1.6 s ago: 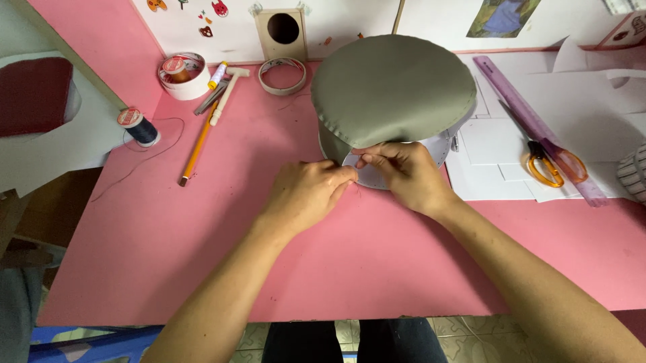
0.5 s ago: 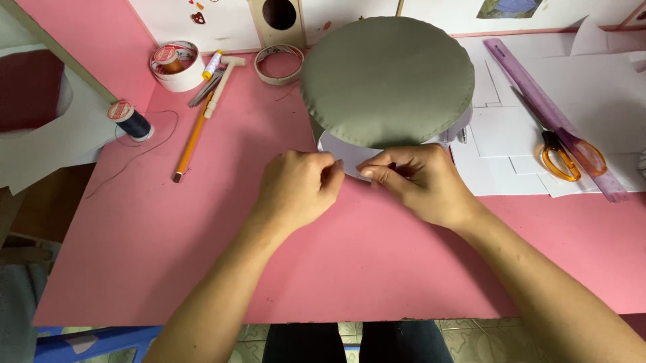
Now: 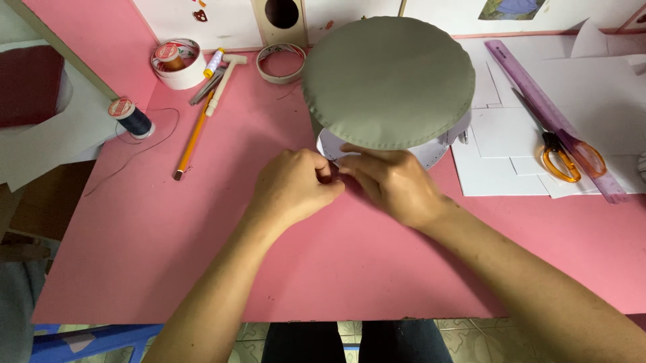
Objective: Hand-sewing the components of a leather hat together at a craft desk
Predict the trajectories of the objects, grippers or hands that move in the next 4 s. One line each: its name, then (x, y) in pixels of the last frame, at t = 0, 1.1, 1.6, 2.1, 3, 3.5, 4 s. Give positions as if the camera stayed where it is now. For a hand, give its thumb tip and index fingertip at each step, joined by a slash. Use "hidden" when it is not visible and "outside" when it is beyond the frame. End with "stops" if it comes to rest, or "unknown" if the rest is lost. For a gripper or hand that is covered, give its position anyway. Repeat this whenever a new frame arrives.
olive leather hat with white lining: (388, 99) (392, 91) (391, 92) (389, 91) (404, 83) (403, 89) (402, 90)
sewing needle with thread: (336, 165) (334, 154) (332, 154) (335, 155) (344, 143) (334, 149) (332, 153)
left hand: (338, 183)/(329, 193) (326, 154)/(313, 177) (326, 152)/(315, 175) (314, 161)/(316, 162) (321, 132)/(322, 135) (323, 138)/(326, 145) (321, 145)/(329, 154)
right hand: (352, 167)/(340, 163) (341, 147)/(337, 152) (341, 149)/(335, 152) (347, 149)/(343, 157) (352, 135)/(352, 144) (351, 143)/(349, 155) (348, 145)/(346, 155)

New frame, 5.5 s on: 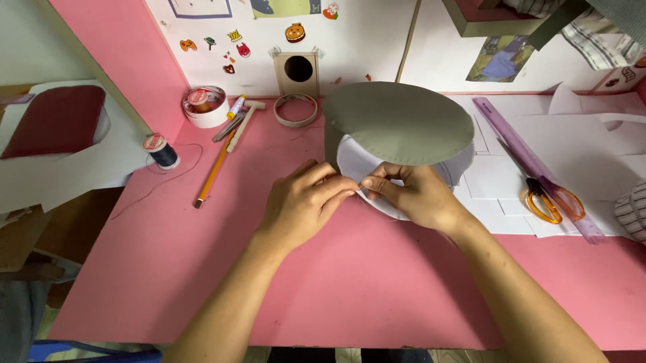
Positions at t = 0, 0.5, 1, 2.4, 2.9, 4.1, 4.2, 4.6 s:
olive leather hat with white lining: (399, 144) (394, 122) (386, 101) (379, 96) (372, 101) (360, 104) (362, 102) (373, 134)
sewing needle with thread: (358, 189) (345, 171) (363, 153) (347, 171) (343, 169) (374, 137) (378, 117) (375, 164)
left hand: (346, 188)/(352, 186) (337, 175)/(341, 171) (339, 170)/(343, 168) (337, 172)/(335, 170) (338, 177)/(338, 177) (345, 182)/(335, 172) (353, 188)/(338, 171) (329, 186)/(337, 181)
right hand: (368, 181)/(369, 196) (365, 179)/(366, 173) (369, 162)/(359, 153) (360, 169)/(343, 177) (353, 174)/(349, 179) (376, 146)/(378, 152) (391, 120)/(382, 123) (385, 169)/(375, 169)

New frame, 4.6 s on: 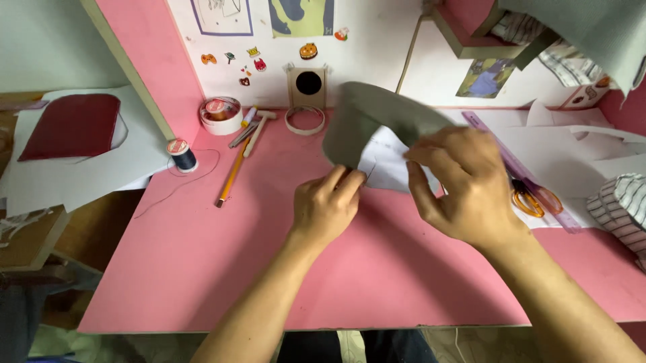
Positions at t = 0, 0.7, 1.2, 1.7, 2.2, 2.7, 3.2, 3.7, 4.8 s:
olive leather hat with white lining: (392, 136) (396, 154) (406, 153) (404, 156) (400, 158) (408, 159) (406, 151) stops
sewing needle with thread: (405, 156) (379, 187) (415, 181) (436, 177) (487, 198) (402, 227) (364, 192) (360, 191) (356, 193)
left hand: (352, 182)/(360, 177) (365, 194)/(363, 183) (359, 197)/(356, 187) (353, 199)/(350, 198) (351, 199)/(354, 203) (360, 219)/(366, 210) (354, 203)/(352, 204) (348, 198)/(347, 203) (347, 195)/(347, 201)
right hand: (413, 161)/(405, 160) (383, 174)/(374, 175) (424, 163)/(423, 160) (444, 175)/(450, 185) (496, 195)/(499, 202) (428, 239)/(404, 229) (376, 195)/(365, 190) (363, 191)/(355, 189) (361, 194)/(356, 192)

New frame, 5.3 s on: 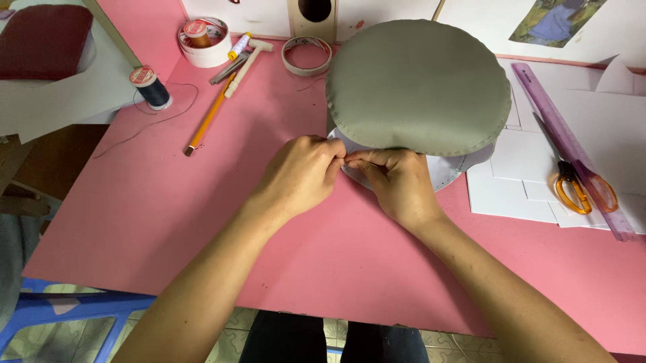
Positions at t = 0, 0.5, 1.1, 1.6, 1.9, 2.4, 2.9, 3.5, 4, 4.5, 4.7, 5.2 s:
olive leather hat with white lining: (417, 103) (415, 106) (414, 103) (427, 101) (424, 104) (420, 107) (410, 108) (409, 97) (409, 107) (398, 80) (400, 82) (398, 95)
sewing needle with thread: (345, 161) (343, 160) (341, 165) (376, 161) (382, 154) (376, 169) (368, 166) (372, 173) (357, 185) (333, 240) (409, 195) (537, 188)
left hand: (334, 162)/(330, 168) (325, 156)/(329, 158) (331, 156)/(332, 159) (361, 159)/(361, 165) (372, 155)/(369, 161) (371, 153)/(371, 154) (367, 152)/(366, 152) (363, 155)/(360, 153) (352, 167)/(354, 164) (330, 128)/(328, 123) (329, 124)/(327, 122) (345, 141)/(344, 150)
right hand: (355, 162)/(345, 159) (352, 160)/(345, 157) (350, 168)/(343, 162) (380, 154)/(383, 152) (387, 149)/(383, 162) (387, 147)/(385, 158) (390, 160)/(386, 166) (393, 168)/(387, 171) (371, 197)/(367, 187) (339, 244)/(342, 237) (419, 197)/(415, 195) (544, 189)/(558, 195)

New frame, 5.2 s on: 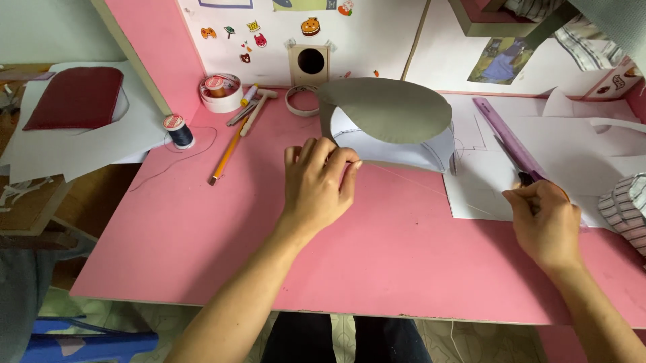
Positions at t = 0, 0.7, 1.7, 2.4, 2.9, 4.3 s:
olive leather hat with white lining: (387, 126) (399, 136) (403, 133) (402, 133) (400, 133) (391, 126)
sewing needle with thread: (505, 194) (387, 201) (373, 184) (373, 185) (372, 186) (389, 174)
left hand: (350, 161)/(350, 167) (365, 193)/(363, 195) (358, 189)/(352, 197) (358, 192)/(354, 196) (352, 188)/(358, 191) (367, 180)/(371, 179)
right hand: (510, 194)/(521, 198) (404, 203)/(389, 199) (373, 185)/(372, 179) (373, 186)/(372, 182) (373, 189)/(370, 184) (394, 170)/(391, 174)

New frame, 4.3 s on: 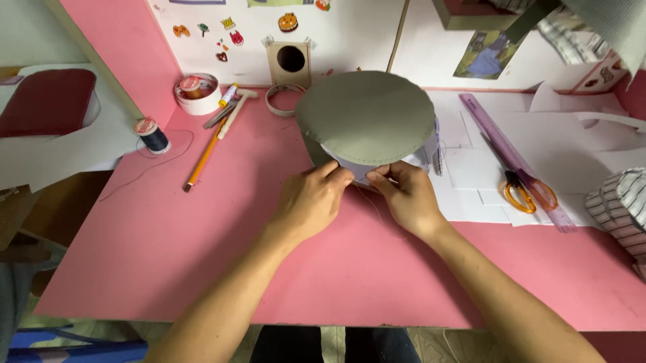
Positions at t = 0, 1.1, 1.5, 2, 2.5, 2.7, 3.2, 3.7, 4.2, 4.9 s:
olive leather hat with white lining: (366, 128) (373, 112) (371, 110) (374, 111) (386, 129) (392, 128) (390, 127) (388, 129) (378, 126) (390, 146)
sewing needle with thread: (366, 178) (358, 175) (358, 176) (358, 175) (357, 175) (354, 177) (355, 179) (360, 180) (378, 179) (374, 196)
left hand: (343, 185)/(347, 184) (343, 169)/(351, 168) (342, 168)/(350, 168) (342, 166)/(350, 168) (345, 171)/(348, 170) (344, 169)/(349, 169) (343, 171)/(345, 168) (338, 167)/(348, 172) (335, 166)/(341, 174) (359, 190)/(349, 207)
right hand: (372, 174)/(369, 178) (361, 183)/(354, 175) (365, 185)/(353, 172) (365, 184)/(351, 172) (364, 179)/(348, 181) (364, 183)/(348, 181) (362, 185)/(346, 186) (364, 179)/(352, 187) (393, 182)/(380, 182) (387, 198)/(376, 198)

